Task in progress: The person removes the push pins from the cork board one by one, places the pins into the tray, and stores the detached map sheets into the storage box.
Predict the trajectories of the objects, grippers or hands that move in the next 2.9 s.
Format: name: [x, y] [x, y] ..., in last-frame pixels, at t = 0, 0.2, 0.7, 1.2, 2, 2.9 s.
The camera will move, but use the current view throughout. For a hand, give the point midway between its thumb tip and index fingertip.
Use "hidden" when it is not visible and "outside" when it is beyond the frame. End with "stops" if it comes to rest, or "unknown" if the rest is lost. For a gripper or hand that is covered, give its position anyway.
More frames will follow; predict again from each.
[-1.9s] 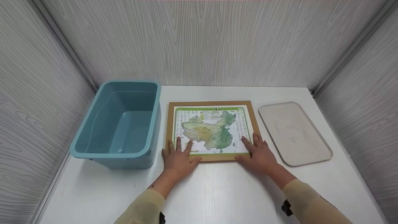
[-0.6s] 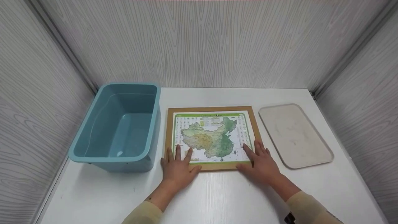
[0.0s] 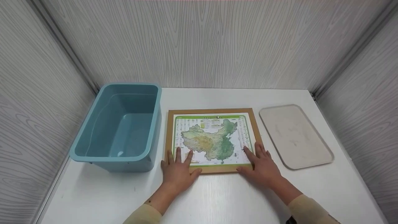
left hand: [194, 156] [193, 156] [194, 156] [202, 139] stops

